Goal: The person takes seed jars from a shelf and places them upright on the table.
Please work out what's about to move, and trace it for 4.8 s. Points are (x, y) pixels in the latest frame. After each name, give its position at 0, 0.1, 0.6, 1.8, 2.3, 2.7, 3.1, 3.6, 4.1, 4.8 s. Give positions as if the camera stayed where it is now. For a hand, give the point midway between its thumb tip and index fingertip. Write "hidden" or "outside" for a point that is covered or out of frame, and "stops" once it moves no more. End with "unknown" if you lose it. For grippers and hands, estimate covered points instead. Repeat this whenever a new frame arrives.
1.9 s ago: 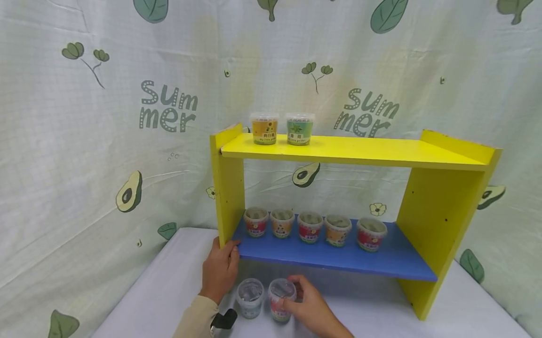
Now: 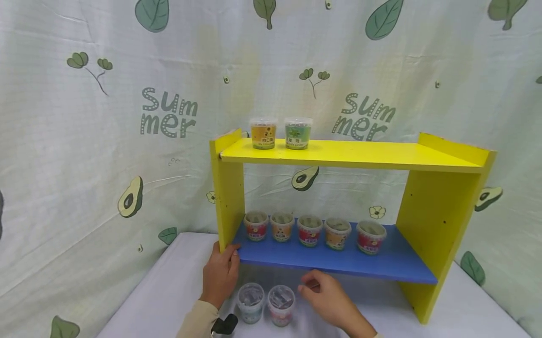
right hand: (301, 291) (301, 290) (303, 289) (315, 254) (328, 223) (332, 190) (335, 153) (329, 127) (322, 121) (298, 119)

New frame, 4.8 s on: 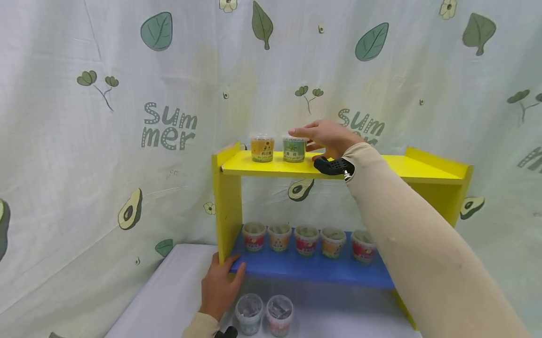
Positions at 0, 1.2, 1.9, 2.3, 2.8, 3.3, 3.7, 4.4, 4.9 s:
seed jar with green label: (295, 147) (299, 147) (303, 141) (311, 140) (323, 140) (328, 142) (333, 145) (351, 158) (357, 182)
right hand: (296, 133) (297, 142) (304, 132) (314, 130) (325, 129) (331, 128) (339, 130) (359, 142) (365, 168)

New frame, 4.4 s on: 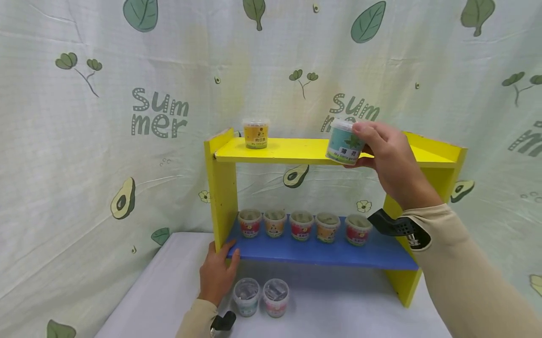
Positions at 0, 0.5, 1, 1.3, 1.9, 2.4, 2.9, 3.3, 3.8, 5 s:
seed jar with green label: (346, 142) (352, 167) (348, 206) (342, 225) (336, 244) (331, 251) (330, 257) (324, 268) (317, 285) (308, 296)
right hand: (354, 126) (361, 153) (359, 191) (354, 212) (344, 236) (338, 245) (336, 250) (328, 261) (321, 280) (312, 291)

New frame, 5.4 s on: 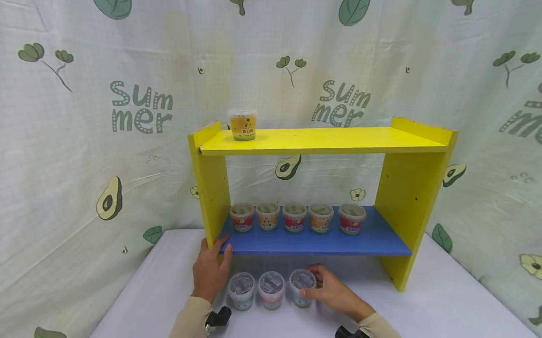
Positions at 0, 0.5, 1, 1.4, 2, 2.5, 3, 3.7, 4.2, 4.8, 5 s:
right hand: (306, 283) (306, 283) (316, 279) (326, 271) (317, 243) (327, 196) (328, 131) (294, 115) (265, 111) (243, 111) (240, 114)

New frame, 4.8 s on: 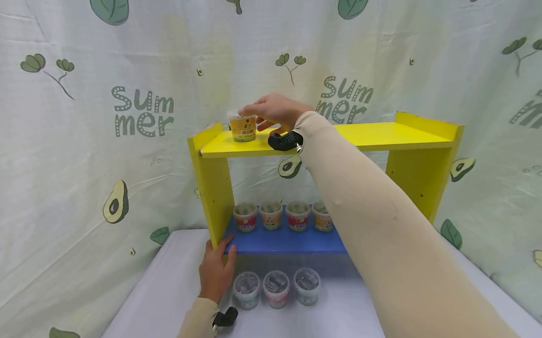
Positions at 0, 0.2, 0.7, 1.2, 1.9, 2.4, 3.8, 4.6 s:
seed jar with orange-yellow label: (242, 127) (243, 127) (242, 126) (251, 124) (287, 110) (311, 101) (349, 124) (372, 169)
right hand: (241, 112) (238, 115) (240, 121) (250, 115) (290, 96) (317, 87) (358, 105) (381, 155)

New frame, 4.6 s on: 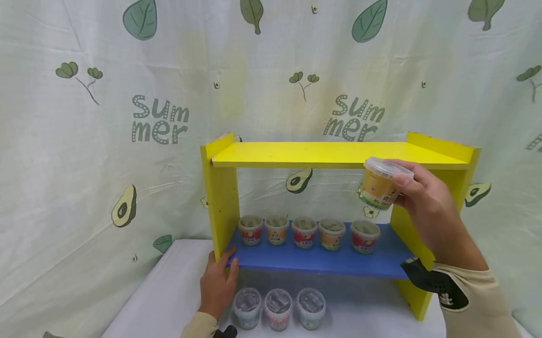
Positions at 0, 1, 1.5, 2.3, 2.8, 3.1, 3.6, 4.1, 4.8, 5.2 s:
seed jar with orange-yellow label: (382, 184) (364, 249) (361, 263) (354, 290) (356, 297) (359, 301) (354, 307) (348, 307) (343, 307) (341, 307)
right hand: (392, 170) (375, 239) (370, 255) (361, 283) (364, 291) (367, 294) (362, 300) (355, 301) (349, 303) (347, 304)

